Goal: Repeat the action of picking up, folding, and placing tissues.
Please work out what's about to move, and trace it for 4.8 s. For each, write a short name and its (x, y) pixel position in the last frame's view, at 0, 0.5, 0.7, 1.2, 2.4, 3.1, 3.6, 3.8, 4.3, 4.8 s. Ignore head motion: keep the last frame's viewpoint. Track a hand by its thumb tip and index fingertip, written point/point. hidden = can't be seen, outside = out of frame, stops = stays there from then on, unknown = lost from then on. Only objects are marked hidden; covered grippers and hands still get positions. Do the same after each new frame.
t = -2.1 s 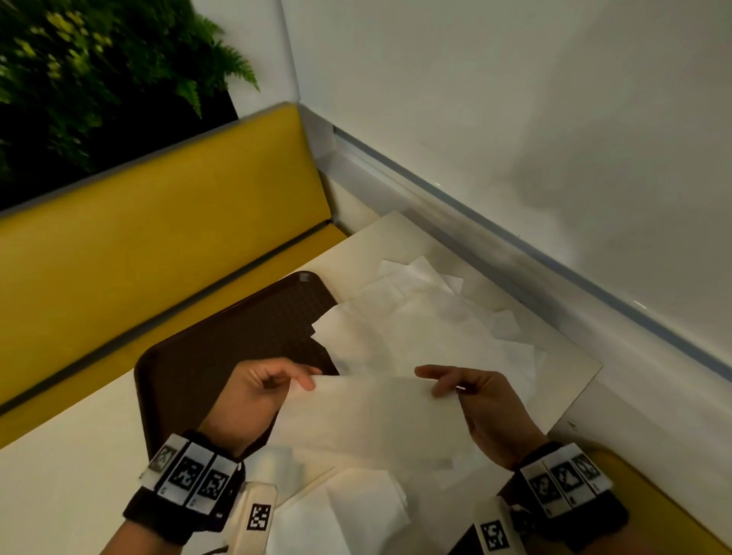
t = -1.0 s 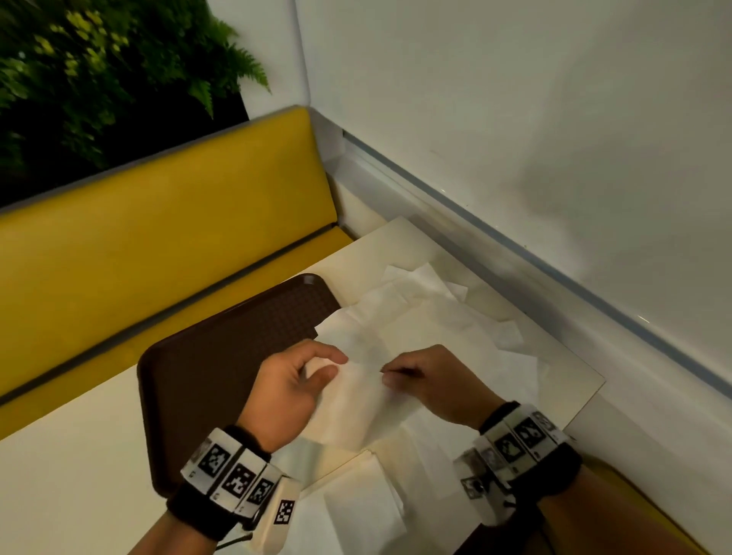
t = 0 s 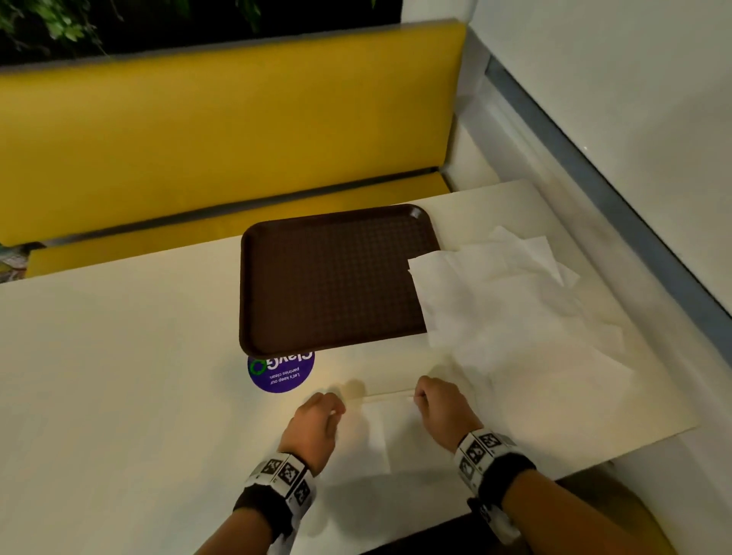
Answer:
white paper tissue: hidden hidden (520, 313) (520, 313) (505, 320) (469, 352) (435, 350) (418, 374) (377, 440) (373, 420)
left hand: (336, 410)/(344, 409) (421, 362)/(429, 353) (501, 346)/(489, 330) (556, 390)/(550, 329) (543, 370)/(538, 367) (533, 325)/(541, 325) (467, 311)/(461, 311) (414, 325)/(412, 330) (341, 413)/(337, 422) (362, 393)/(356, 372)
right hand: (418, 393)/(419, 402) (512, 411)/(513, 416) (615, 447)/(615, 451) (606, 460)/(604, 463) (592, 439)/(589, 440) (538, 336)/(522, 300) (536, 329)/(520, 335) (525, 343)/(504, 350) (430, 403)/(434, 423) (437, 399)/(444, 387)

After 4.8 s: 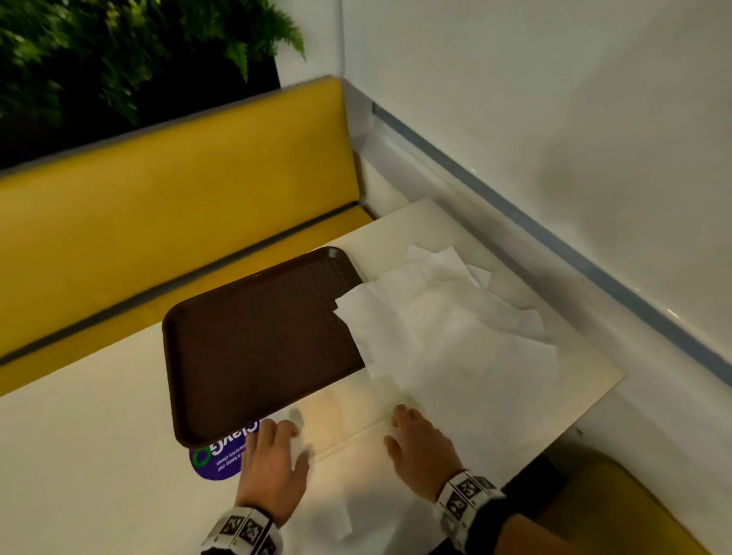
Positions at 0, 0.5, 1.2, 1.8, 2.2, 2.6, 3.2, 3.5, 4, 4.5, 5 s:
white paper tissue: hidden (418, 286) (418, 286) (424, 287) (428, 284) (432, 276) (376, 328) (376, 366) (408, 383) (397, 381) (360, 368)
left hand: (311, 451)/(301, 431) (436, 345)/(426, 301) (431, 317)/(434, 307) (433, 314)/(436, 310) (438, 309)/(435, 308) (429, 279)/(430, 292) (405, 241)/(392, 256) (331, 298)/(360, 328) (355, 355)/(345, 366) (334, 339)/(349, 334) (322, 308)/(348, 312)
right hand: (383, 433)/(389, 418) (527, 452)/(532, 454) (513, 449)/(518, 449) (507, 460)/(503, 456) (501, 461)/(494, 457) (502, 435)/(497, 430) (438, 306)/(420, 284) (437, 353)/(426, 338) (472, 388)/(462, 376) (490, 383)/(491, 384) (360, 330)/(352, 322)

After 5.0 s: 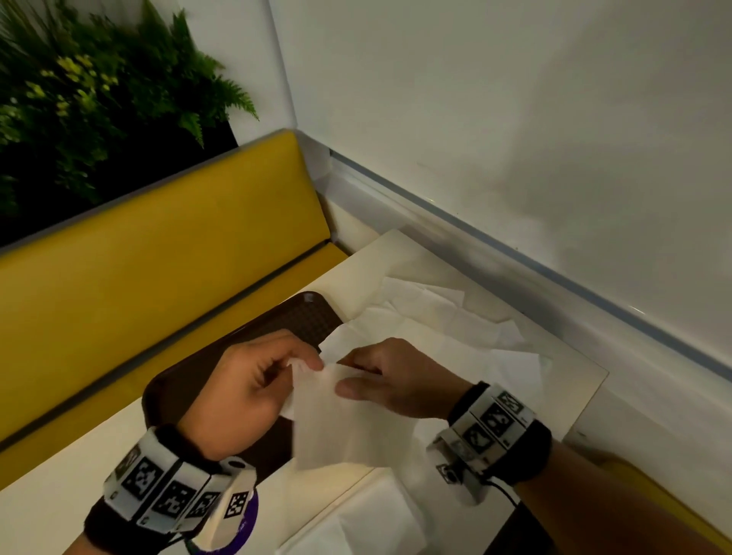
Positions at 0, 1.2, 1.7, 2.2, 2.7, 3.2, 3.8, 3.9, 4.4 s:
white paper tissue: (347, 418) (356, 547) (364, 515) stops
white paper tissue: hidden (362, 350) (362, 350) (362, 350) (362, 350) (375, 342) (405, 346) (389, 343) (347, 398)
left hand: (297, 368)/(321, 370) outside/(302, 554) (367, 448)/(367, 431) (412, 364)/(384, 332) (428, 383)/(400, 336) (413, 371)/(402, 350) (412, 338)/(397, 342) (386, 326)/(370, 328) (298, 386)/(283, 392)
right hand: (338, 383)/(330, 375) (368, 490)/(371, 496) (442, 471)/(442, 477) (527, 479)/(531, 478) (518, 470)/(520, 471) (515, 494)/(517, 491) (476, 404)/(477, 391) (461, 368)/(461, 356) (403, 387)/(390, 378)

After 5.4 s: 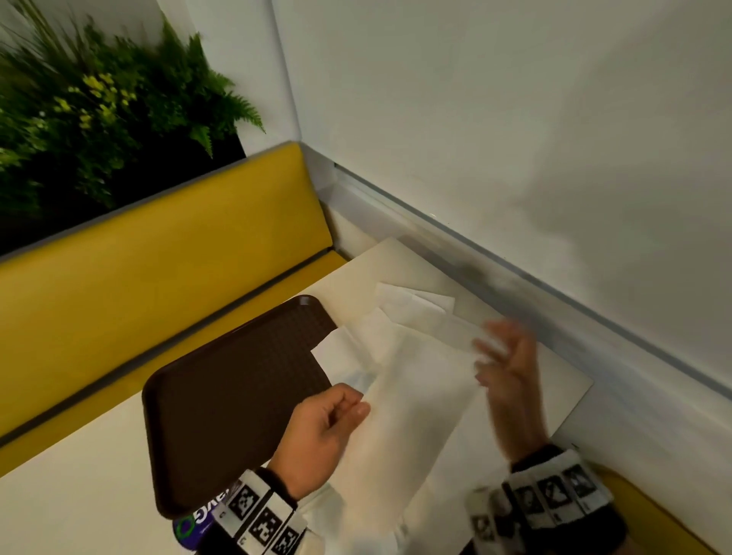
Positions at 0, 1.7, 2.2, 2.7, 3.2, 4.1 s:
white paper tissue: (400, 429) (333, 548) (347, 511) stops
white paper tissue: hidden (427, 330) (427, 330) (427, 330) (448, 325) (348, 363)
left hand: (371, 404)/(365, 419) (269, 529)/(264, 535) (370, 399)/(370, 379) (446, 400)/(456, 352) (455, 344)/(462, 334) (300, 347)/(298, 335)
right hand: (471, 367)/(481, 323) (349, 484)/(352, 479) (457, 459)/(461, 460) unknown

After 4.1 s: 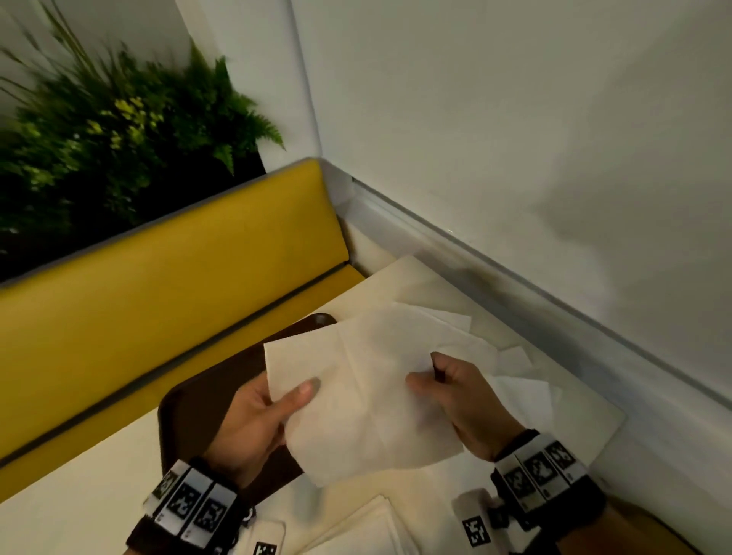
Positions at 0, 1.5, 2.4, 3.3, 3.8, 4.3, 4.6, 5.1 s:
white paper tissue: (366, 395) (403, 406) (365, 476) outside (373, 546) stops
left hand: (318, 382)/(316, 366) (317, 407)/(334, 383) (292, 442)/(287, 457) outside (399, 401)/(387, 389) (392, 397)/(387, 388) (390, 396)/(382, 392) (399, 379)/(392, 387)
right hand: (410, 376)/(402, 371) (486, 420)/(454, 397) (400, 450)/(390, 446) (366, 523)/(365, 519) (520, 509)/(527, 509) outside (523, 505)/(530, 508) (508, 489)/(508, 491)

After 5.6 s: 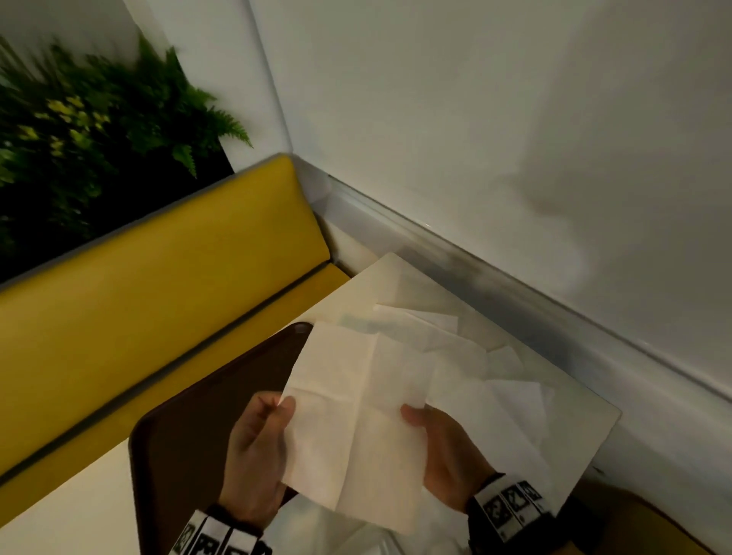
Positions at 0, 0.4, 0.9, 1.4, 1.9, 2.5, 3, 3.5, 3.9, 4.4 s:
white paper tissue: (357, 418) (370, 437) (378, 463) (347, 493) outside outside stops
white paper tissue: (339, 402) (339, 402) (339, 402) (339, 402) (339, 402) (339, 402) (339, 402) (339, 402) (374, 423) (338, 441)
left hand: (291, 405)/(293, 414) (308, 445)/(335, 454) (326, 470)/(335, 458) (267, 488)/(285, 485) outside outside (379, 469)/(369, 411) (365, 474)/(365, 447) (351, 433)/(349, 436) (291, 480)/(298, 444)
right hand: (396, 412)/(379, 404) (367, 439)/(365, 416) (368, 441)/(387, 363) (366, 459)/(363, 467) outside (362, 553)/(367, 535) (485, 537)/(490, 541) (472, 549)/outside (449, 516)/(447, 498) (376, 445)/(366, 432)

